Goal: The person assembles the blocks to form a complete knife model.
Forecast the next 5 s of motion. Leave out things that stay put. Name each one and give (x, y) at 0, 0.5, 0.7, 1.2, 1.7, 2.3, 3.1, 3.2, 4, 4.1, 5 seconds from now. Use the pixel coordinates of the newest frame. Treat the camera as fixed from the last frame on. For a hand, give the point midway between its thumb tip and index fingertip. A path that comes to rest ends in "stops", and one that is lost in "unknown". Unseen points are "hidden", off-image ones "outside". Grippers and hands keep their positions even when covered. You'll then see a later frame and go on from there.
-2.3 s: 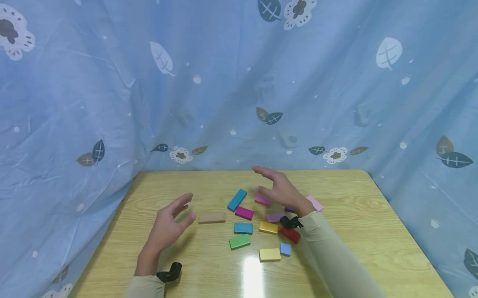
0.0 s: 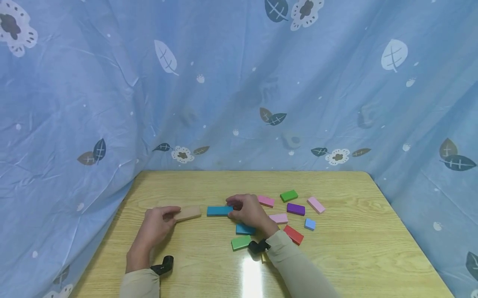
long tan wooden block: (187, 214) (192, 216) (201, 217) (217, 219) stops
long blue block: (220, 211) (230, 218) (236, 219) (249, 221) stops
magenta block: (247, 215) (248, 217) (254, 219) (267, 222) (269, 223) (269, 223) (269, 223) (269, 223) (273, 225) (272, 225) (268, 220)
light pink block: (279, 219) (279, 219) (282, 218) (291, 217) (301, 219) stops
medium blue block: (245, 229) (248, 231) (253, 233) stops
red block: (294, 235) (294, 235) (300, 237) (310, 239) (316, 239) stops
left hand: (178, 217) (184, 219) (192, 219) (210, 221) stops
right hand: (228, 209) (238, 216) (244, 218) (258, 220) (255, 220) (254, 220) (269, 222) (274, 223) (279, 226) (278, 226) (274, 220)

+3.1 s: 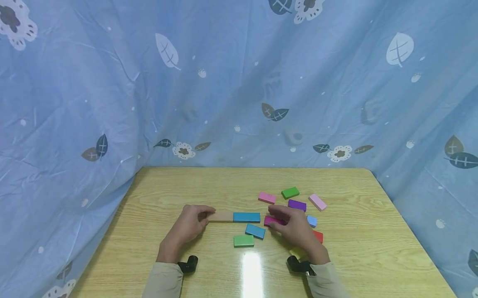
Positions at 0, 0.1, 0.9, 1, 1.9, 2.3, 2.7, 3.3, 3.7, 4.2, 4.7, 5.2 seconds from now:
orange-yellow block: (285, 229) (285, 229) (285, 229) (285, 229) (285, 229) (285, 229) (285, 229) (285, 229) (285, 229) (295, 234) (294, 232) (292, 222)
pale yellow block: (296, 252) (299, 253) hidden hidden (306, 250) stops
right hand: (271, 218) (276, 219) (280, 223) (280, 222) (276, 216) (274, 217) (275, 217) (277, 217) (291, 226) (298, 233) (299, 231) (298, 221)

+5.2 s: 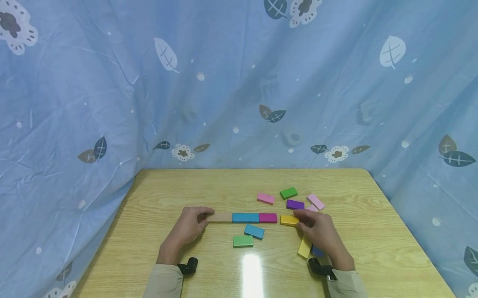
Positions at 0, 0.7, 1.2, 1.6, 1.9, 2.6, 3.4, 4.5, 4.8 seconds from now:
light pink block: (311, 209) (312, 210) (312, 210) (312, 210) (312, 210) (312, 213) (317, 217) (306, 217) (304, 217)
right hand: (297, 221) (294, 217) (292, 219) (292, 219) (292, 219) (319, 215) (326, 215) (315, 217) (312, 216)

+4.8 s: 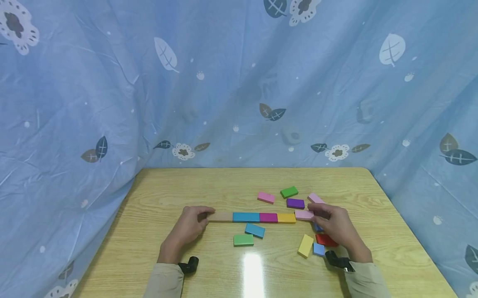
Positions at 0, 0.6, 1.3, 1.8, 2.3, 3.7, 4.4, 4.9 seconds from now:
right hand: (312, 215) (314, 219) (310, 217) (311, 217) (311, 217) (279, 226) (263, 233) (260, 233)

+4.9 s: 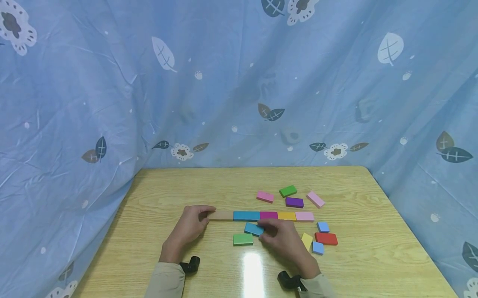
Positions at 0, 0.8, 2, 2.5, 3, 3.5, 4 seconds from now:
medium blue block: (254, 229) (273, 234) (271, 226) stops
right hand: (260, 232) (279, 235) (273, 229) (273, 227) (273, 227) (284, 227) (280, 233)

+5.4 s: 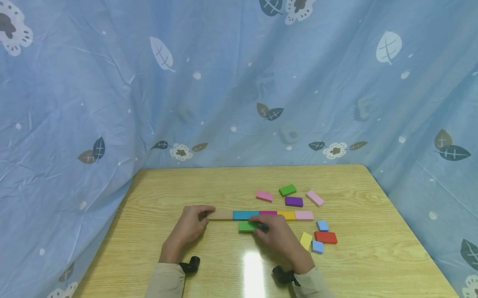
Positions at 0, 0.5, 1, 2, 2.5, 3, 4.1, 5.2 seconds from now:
pale yellow block: (305, 241) (305, 241) (305, 241) (306, 243) (306, 244) (307, 244) (257, 237) (254, 234)
red block: (326, 238) (326, 238) (326, 238) (326, 238) (332, 237) (338, 236) (335, 240) (335, 240)
right hand: (252, 229) (256, 226) (256, 227) (285, 230) (305, 239) (313, 246) (262, 239) (257, 238)

